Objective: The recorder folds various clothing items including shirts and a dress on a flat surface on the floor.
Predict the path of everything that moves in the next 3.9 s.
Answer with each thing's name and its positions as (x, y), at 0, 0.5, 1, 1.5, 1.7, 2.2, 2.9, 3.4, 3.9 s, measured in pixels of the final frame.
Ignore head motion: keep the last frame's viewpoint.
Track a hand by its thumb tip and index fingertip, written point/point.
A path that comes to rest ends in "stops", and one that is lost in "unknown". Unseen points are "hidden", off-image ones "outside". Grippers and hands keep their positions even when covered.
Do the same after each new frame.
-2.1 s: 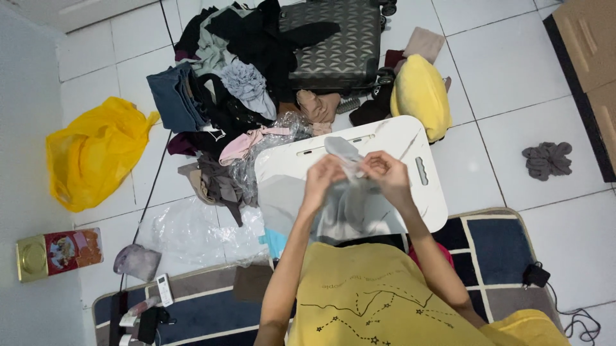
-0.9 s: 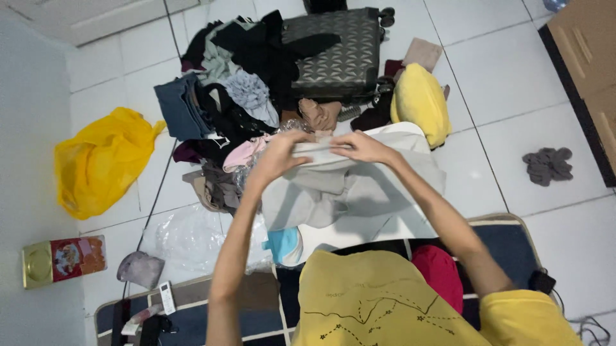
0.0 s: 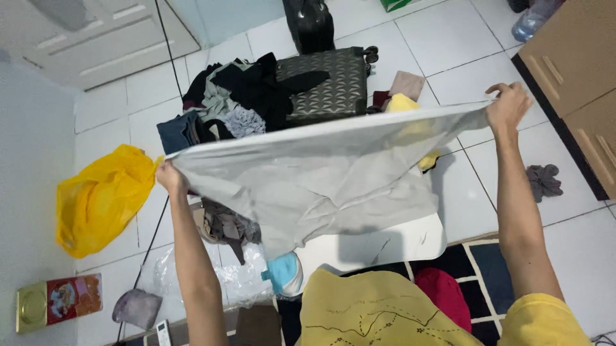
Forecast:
light gray scarf: (332, 175) (345, 189) (345, 187) (349, 191) (353, 194) (356, 187) (344, 183) (336, 178) (336, 178)
left hand: (169, 155)/(173, 156) (276, 162)/(279, 162) (286, 169)/(292, 157) (342, 181)/(323, 152) (355, 180)/(348, 164) (328, 177)/(326, 175) (295, 169)/(290, 158) (308, 174)/(275, 144) (267, 171)/(268, 165)
right hand: (497, 103)/(488, 92) (410, 144)/(406, 128) (375, 141)/(375, 142) (370, 145)/(371, 141) (358, 160)/(362, 160) (361, 141)/(365, 144) (367, 113)/(373, 116) (362, 106)/(368, 108) (366, 99)/(369, 103)

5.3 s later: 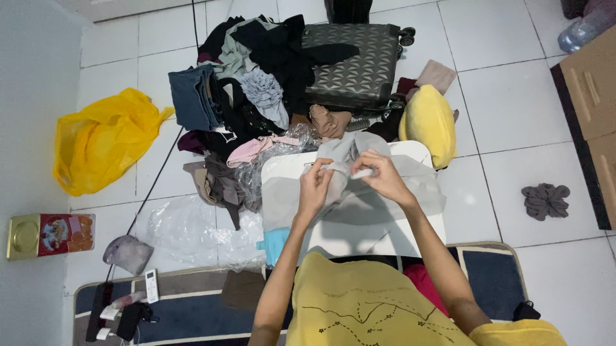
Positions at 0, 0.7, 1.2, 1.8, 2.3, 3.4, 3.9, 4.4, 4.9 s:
light gray scarf: (352, 185) (356, 185) (356, 183) (356, 185) (359, 188) (362, 176) (344, 148) (318, 117) (346, 133)
left hand: (332, 171)/(333, 164) (335, 168)/(332, 164) (340, 172)/(343, 171) (349, 176)/(347, 171) (346, 144)/(348, 145) (339, 112)/(334, 118) (239, 42)/(245, 53) (93, 39)/(102, 40) (105, 102)/(115, 109)
right hand: (363, 177)/(355, 169) (355, 176)/(353, 173) (353, 171)/(353, 165) (350, 168)/(350, 162) (360, 169)/(367, 157) (330, 176)/(340, 169) (383, 175)/(389, 172) (475, 140)/(476, 139) (569, 122)/(572, 111)

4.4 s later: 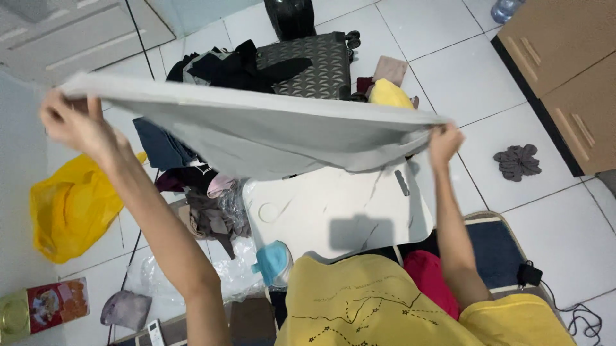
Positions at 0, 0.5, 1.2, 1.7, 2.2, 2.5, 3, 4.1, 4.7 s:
light gray scarf: (284, 130) (309, 138) (307, 169) (323, 173) (343, 185) (321, 184) (333, 180) (315, 198) (315, 193)
left hand: (56, 96)/(65, 95) (77, 152)/(88, 156) (121, 156)/(127, 161) (245, 158)/(243, 154) (331, 174)/(323, 174) (307, 179)/(301, 183) (285, 181)/(278, 186) (308, 233)/(303, 234) (308, 252)/(304, 253)
right hand: (437, 124)/(438, 123) (507, 91)/(506, 81) (460, 114)/(455, 112) (395, 131)/(397, 131) (362, 172)/(362, 162) (381, 151)/(383, 148) (393, 151)/(397, 147) (334, 183)/(331, 177) (328, 141)/(326, 141)

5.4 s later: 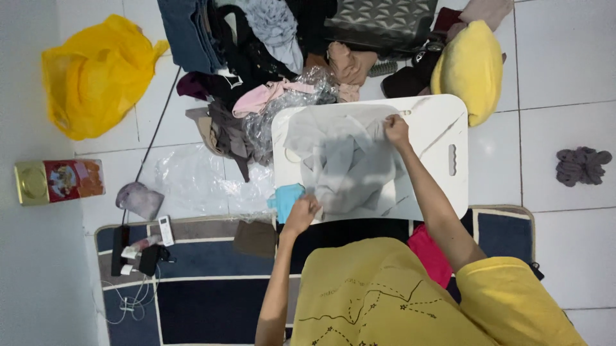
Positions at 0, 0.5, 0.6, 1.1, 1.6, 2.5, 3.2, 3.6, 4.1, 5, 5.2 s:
light gray scarf: (342, 161) (345, 161) (346, 160) (344, 161) (348, 162) (348, 169) (345, 168) (372, 135) (389, 147) (365, 144) (365, 141)
left hand: (320, 207)/(311, 210) (330, 190)/(325, 190) (329, 188)/(325, 187) (324, 188)/(321, 187) (305, 192)/(301, 191) (306, 204)/(300, 205) (300, 203)/(299, 202) (190, 161)/(194, 164) (245, 133)/(254, 141) (356, 176)/(355, 166) (351, 171)/(349, 165)
right hand: (385, 121)/(387, 117) (384, 135)/(377, 129) (384, 133)/(375, 126) (407, 135)/(385, 129) (402, 119)/(402, 116) (358, 130)/(362, 129) (370, 125)/(375, 120) (572, 100)/(579, 90) (565, 133)/(568, 130) (362, 171)/(371, 159) (363, 173)/(375, 163)

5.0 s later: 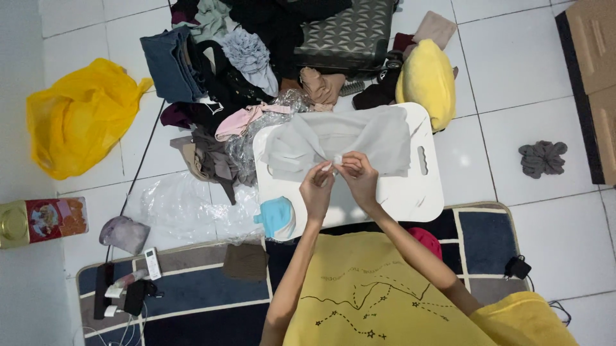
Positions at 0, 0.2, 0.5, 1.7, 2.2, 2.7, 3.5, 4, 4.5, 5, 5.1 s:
light gray scarf: (337, 142) (337, 140) (340, 138) (342, 138) (341, 137) (323, 148) (320, 151) (318, 154) (317, 152) (328, 142) (328, 133)
left hand: (332, 173)/(330, 164) (327, 169)/(325, 163) (334, 169)/(330, 163) (332, 175)/(335, 171) (321, 177)/(322, 173) (307, 190)/(305, 186) (279, 195)/(277, 191) (276, 207)/(275, 203) (268, 201)/(266, 199) (216, 162)/(213, 158) (205, 145)/(203, 141)
right hand: (337, 167)/(344, 155) (338, 169)/(348, 158) (337, 170)/(345, 160) (343, 170)/(356, 152) (335, 172)/(339, 157) (343, 138)/(338, 135) (352, 147)/(355, 131) (349, 145)/(354, 130) (353, 134)/(355, 131) (434, 70)/(429, 68) (456, 64)/(448, 53)

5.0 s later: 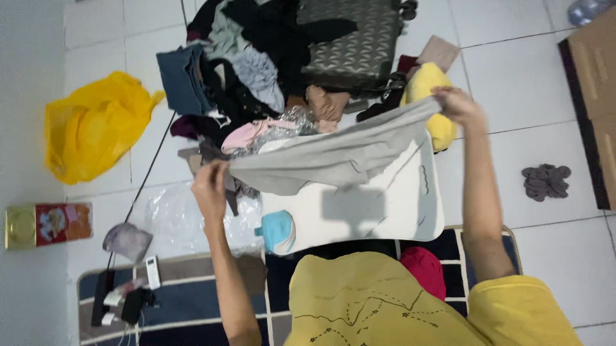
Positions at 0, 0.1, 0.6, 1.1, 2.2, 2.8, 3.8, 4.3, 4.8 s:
light gray scarf: (332, 154) (332, 144) (385, 104) (409, 103) (402, 107) (364, 127) (389, 121) (390, 115) (373, 133)
left hand: (225, 167)/(222, 164) (216, 150)/(214, 146) (214, 104)/(216, 96) (220, 92)/(222, 83) (212, 94)/(212, 84) (193, 101)/(197, 99) (204, 116)/(206, 112) (198, 108)/(196, 100) (184, 116)/(182, 108)
right hand: (434, 91)/(430, 89) (455, 85)/(448, 76) (613, 34)/outside outside outside (556, 60)/(547, 51) outside (615, 49)/outside (592, 53)/(594, 37)

